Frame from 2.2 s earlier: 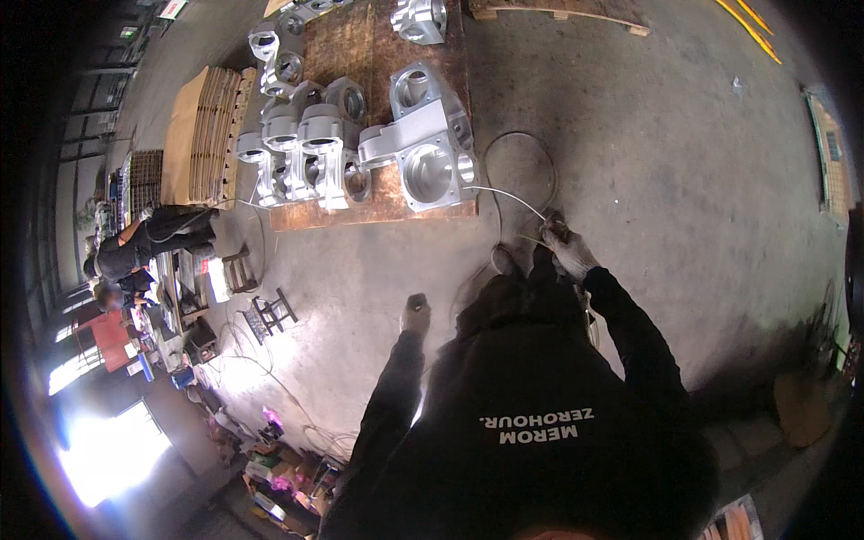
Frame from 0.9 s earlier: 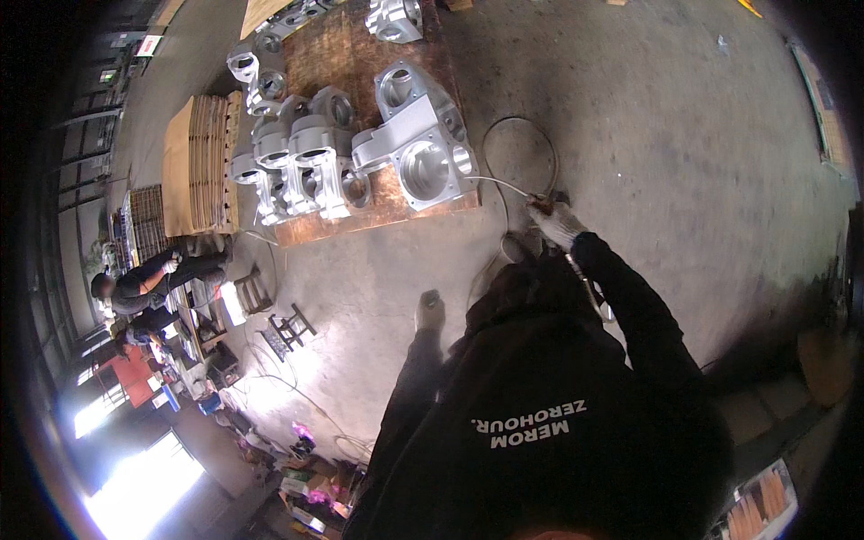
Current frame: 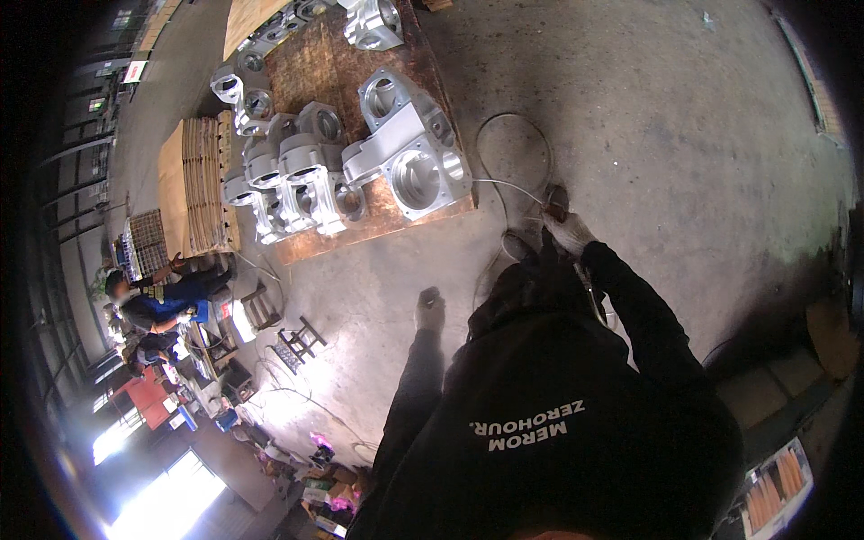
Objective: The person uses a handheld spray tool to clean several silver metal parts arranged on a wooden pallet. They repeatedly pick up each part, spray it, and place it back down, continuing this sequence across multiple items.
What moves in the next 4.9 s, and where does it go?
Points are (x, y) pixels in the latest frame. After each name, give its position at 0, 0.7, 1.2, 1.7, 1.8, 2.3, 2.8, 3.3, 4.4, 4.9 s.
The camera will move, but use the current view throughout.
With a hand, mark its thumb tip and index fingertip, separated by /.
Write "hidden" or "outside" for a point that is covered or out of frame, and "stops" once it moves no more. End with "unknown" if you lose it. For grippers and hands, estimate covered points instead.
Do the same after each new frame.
air blow gun with long curved nozzle: (551, 208) (565, 192) (547, 190) (544, 176) (546, 173) (544, 172) (534, 174) (553, 166) (536, 146) (526, 148)
left hand: (439, 297)/(435, 289) (445, 302)/(441, 294) (449, 316)/(445, 309) (454, 294)/(449, 287) (456, 292)/(452, 285) (462, 299)/(456, 291) (432, 288)/(429, 282) (435, 281)/(433, 275) (445, 277)/(441, 269) (449, 285)/(445, 279)
right hand: (544, 217)/(546, 219) (557, 198)/(558, 198) (535, 200)/(539, 212) (534, 179)/(534, 181) (536, 178)/(538, 178) (536, 174)/(541, 186) (529, 179)/(533, 192) (546, 175)/(554, 188) (527, 146)/(540, 163) (516, 149)/(527, 158)

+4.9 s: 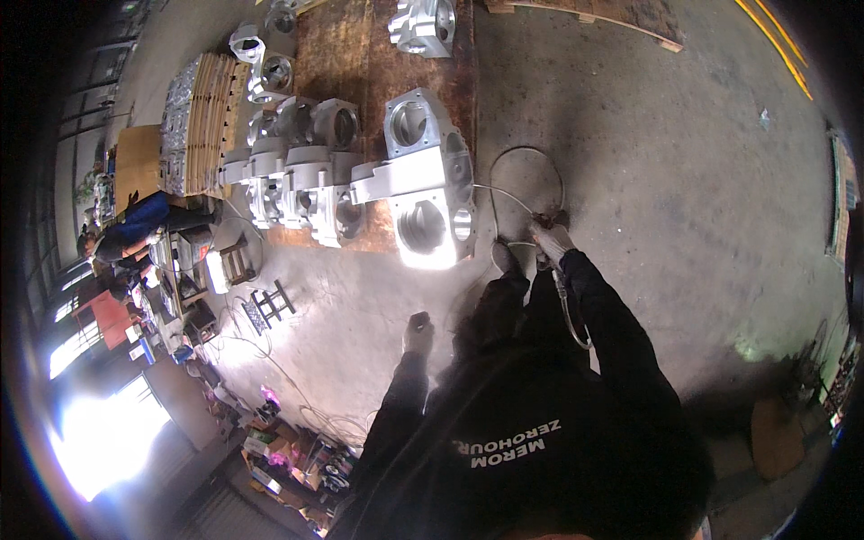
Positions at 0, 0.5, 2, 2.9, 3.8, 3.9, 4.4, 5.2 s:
air blow gun with long curved nozzle: (541, 221) (553, 190) (541, 169) (550, 175) (527, 160) (533, 166) (530, 192) (538, 228)
right hand: (531, 220)/(539, 230) (543, 191)/(547, 203) (533, 174)/(537, 190) (543, 177)/(544, 181) (519, 164)/(525, 173) (521, 174)/(527, 185) (516, 194)/(525, 197) (531, 235)/(533, 244)

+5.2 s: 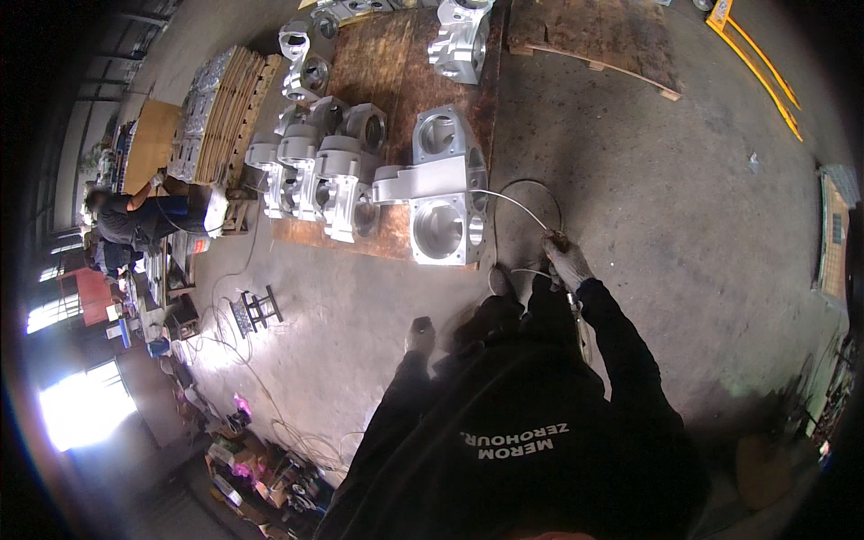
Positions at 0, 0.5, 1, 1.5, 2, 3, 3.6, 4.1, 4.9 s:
air blow gun with long curved nozzle: (552, 236) (544, 233) (558, 249) (563, 254) (549, 255) (546, 266) (562, 220) (563, 170) (578, 169)
left hand: (429, 323)/(428, 319) (424, 324)/(423, 317) (429, 313)/(428, 307) (432, 317)/(430, 312) (427, 315)/(426, 308) (423, 318)/(422, 314) (432, 331)/(433, 328) (492, 316)/(483, 306) (458, 267)/(451, 266)
right hand: (545, 241)/(546, 251) (537, 238)/(539, 245) (552, 249)/(557, 262) (555, 258)/(555, 273) (540, 255)/(541, 264) (541, 271)/(540, 269) (554, 225)/(556, 221) (552, 178)/(556, 175) (581, 172)/(579, 170)

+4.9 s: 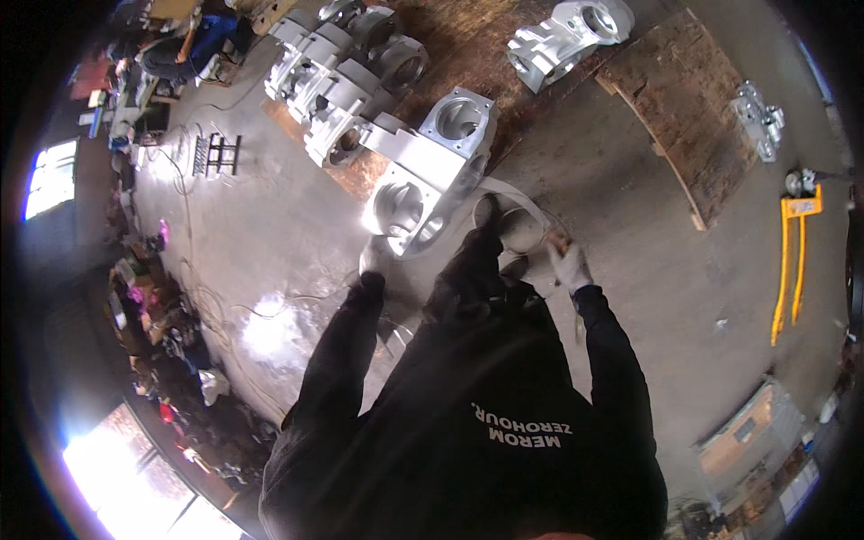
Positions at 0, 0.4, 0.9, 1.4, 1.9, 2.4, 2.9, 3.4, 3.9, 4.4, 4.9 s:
air blow gun with long curved nozzle: (555, 238) (585, 199) (545, 199) (493, 203) (579, 180) (557, 173) (589, 178) (554, 259) (589, 254) (655, 200) (620, 138)
silver metal housing with two bores: (425, 163) (425, 163) (431, 161) (434, 162) (453, 172) (457, 172) (461, 175) (463, 178) (450, 167) (400, 122) (404, 121)
left hand: (395, 241)/(391, 235) (385, 164)/(384, 168) (383, 138)/(394, 135) (375, 140)/(387, 138) (402, 147)/(397, 151) (372, 153)/(389, 157) (416, 158)/(404, 162) (392, 161)/(410, 173) (390, 165)/(413, 167) (376, 149)/(381, 146) (379, 151)/(385, 151)
right hand: (555, 243)/(556, 238) (566, 225)/(577, 222) (531, 223)/(544, 217) (487, 214)/(511, 209) (567, 192)/(577, 185) (555, 180)/(570, 173) (581, 185)/(594, 180) (558, 270)/(566, 256) (586, 261)/(593, 255) (643, 202)/(645, 198) (616, 147)/(630, 151)

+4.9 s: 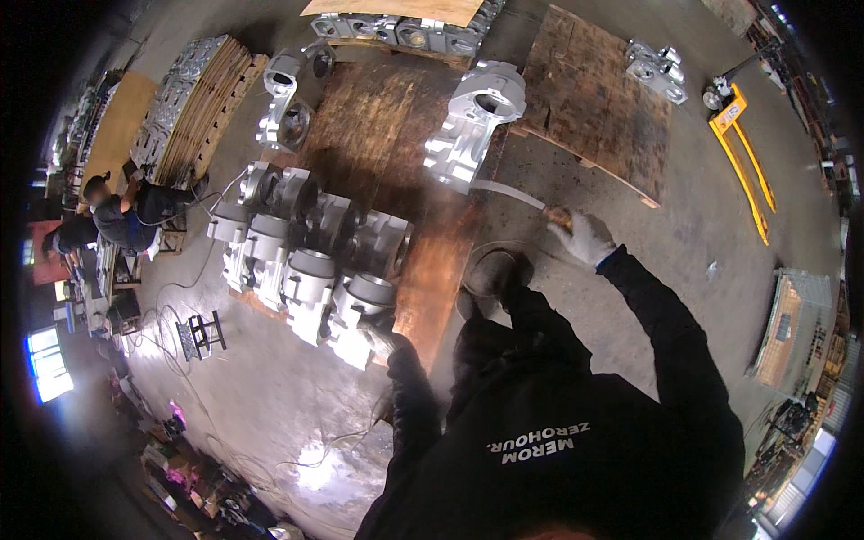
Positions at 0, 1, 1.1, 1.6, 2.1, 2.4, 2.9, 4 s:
air blow gun with long curved nozzle: (555, 215) (587, 189) (592, 166) (556, 132) (570, 148) (561, 125) (567, 143) (552, 127)
silver metal housing with two bores: (369, 286) (412, 251) stops
left hand: (362, 324)/(365, 317) (512, 93)/(498, 72) (510, 95)/(495, 75) (514, 101)/(503, 76) (515, 100)/(505, 81) (510, 99)/(497, 82) stops
right hand: (555, 226)/(568, 219) (589, 191)/(592, 192) (588, 170)/(592, 175) (550, 129)/(551, 129) (572, 148)/(563, 157) (559, 123)/(555, 135) (558, 137)/(556, 144) (548, 129)/(549, 143)

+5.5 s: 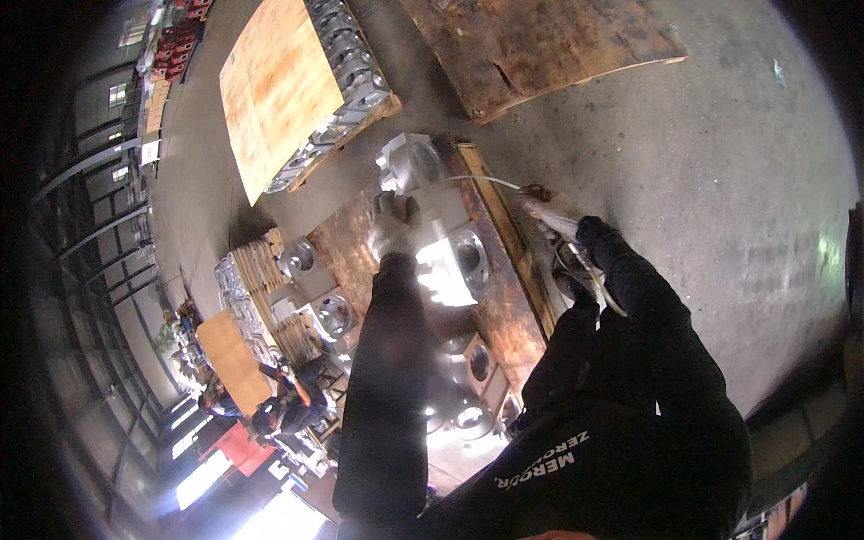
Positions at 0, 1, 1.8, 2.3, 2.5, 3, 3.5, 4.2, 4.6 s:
air blow gun with long curved nozzle: (532, 193) (505, 174) (484, 167) (588, 228) (583, 284) (560, 270) (575, 255) (550, 244) (579, 251)
left hand: (412, 203)/(395, 198) (408, 210)/(390, 204) (413, 204)/(396, 198) (413, 197)/(380, 185) (428, 189)/(385, 173) (432, 216)/(383, 187) (429, 228)/(378, 197) (427, 233)/(378, 201) (439, 219)/(385, 184)
right hand: (524, 203)/(536, 219) (499, 181)/(505, 180) (474, 169)/(490, 177) (583, 233)/(585, 244) (581, 287)/(583, 289) (551, 274)/(558, 288) (563, 263)/(567, 274) (542, 248)/(550, 264) (568, 254)/(574, 254)

